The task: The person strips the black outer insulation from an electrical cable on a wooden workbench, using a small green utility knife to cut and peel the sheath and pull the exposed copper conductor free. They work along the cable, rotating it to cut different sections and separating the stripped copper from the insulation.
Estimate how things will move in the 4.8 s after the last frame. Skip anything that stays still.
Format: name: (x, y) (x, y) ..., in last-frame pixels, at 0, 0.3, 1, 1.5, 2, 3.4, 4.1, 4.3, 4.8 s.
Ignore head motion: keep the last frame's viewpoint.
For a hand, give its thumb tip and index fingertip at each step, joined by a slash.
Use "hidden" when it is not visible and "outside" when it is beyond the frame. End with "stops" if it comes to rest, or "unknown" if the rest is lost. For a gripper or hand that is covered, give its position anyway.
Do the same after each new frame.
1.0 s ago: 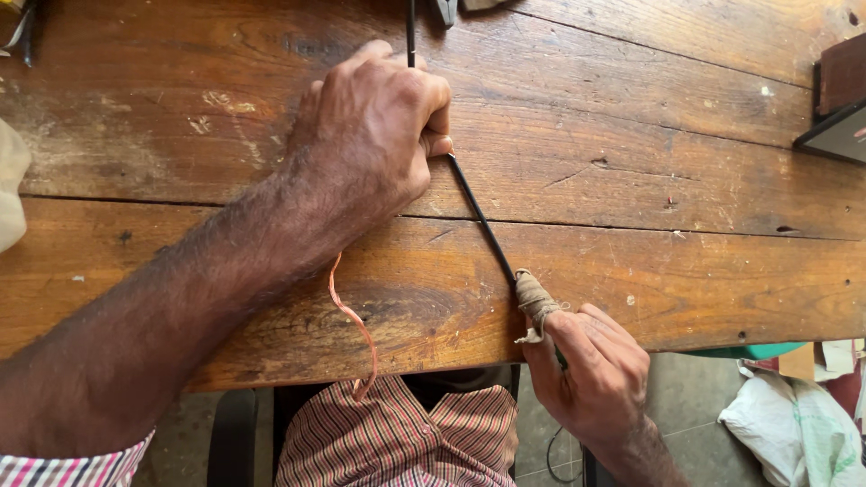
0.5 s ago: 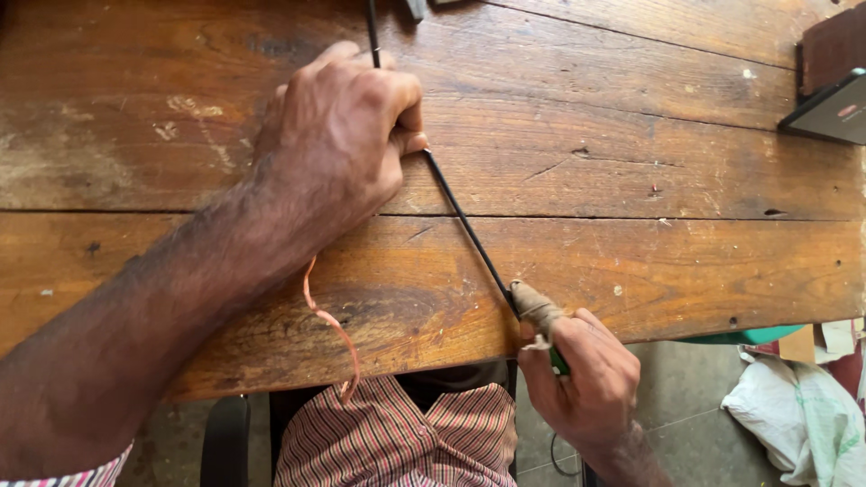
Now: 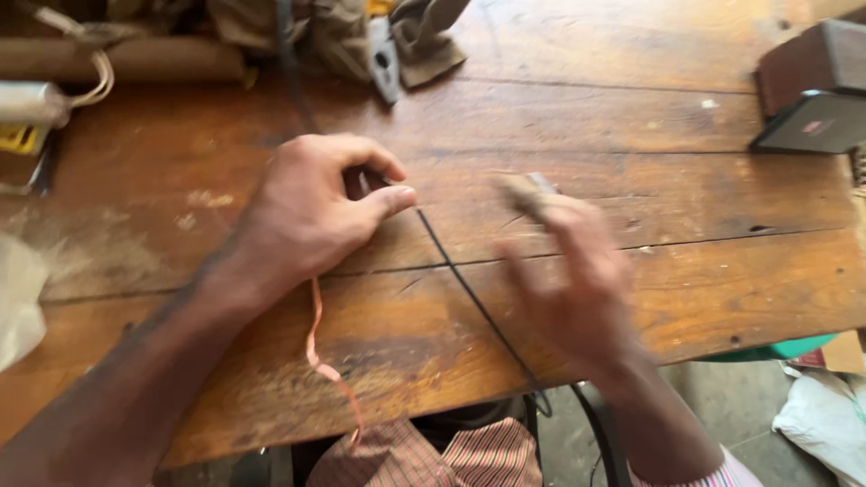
green utility knife: (552, 198) (566, 210) stops
black cable with exposed copper conductor: (422, 216) (370, 187) (403, 178) (411, 255) (484, 278) (434, 110) (432, 136) stops
left hand: (403, 195)/(394, 183) (372, 162)/(394, 144) (363, 144)/(377, 151) (340, 122)/(360, 130) (404, 224)/(394, 170) (366, 104)/(400, 91) (390, 144)/(379, 133) (387, 151)/(378, 137) (390, 155)/(384, 142)
right hand: (493, 244)/(514, 192) (389, 198)/(394, 165) (404, 265)/(397, 241) outside/(406, 475) (446, 439)/(415, 417) (546, 78)/(599, 4) (532, 106)/(579, 57) (529, 106)/(573, 61) (526, 103)/(561, 46)

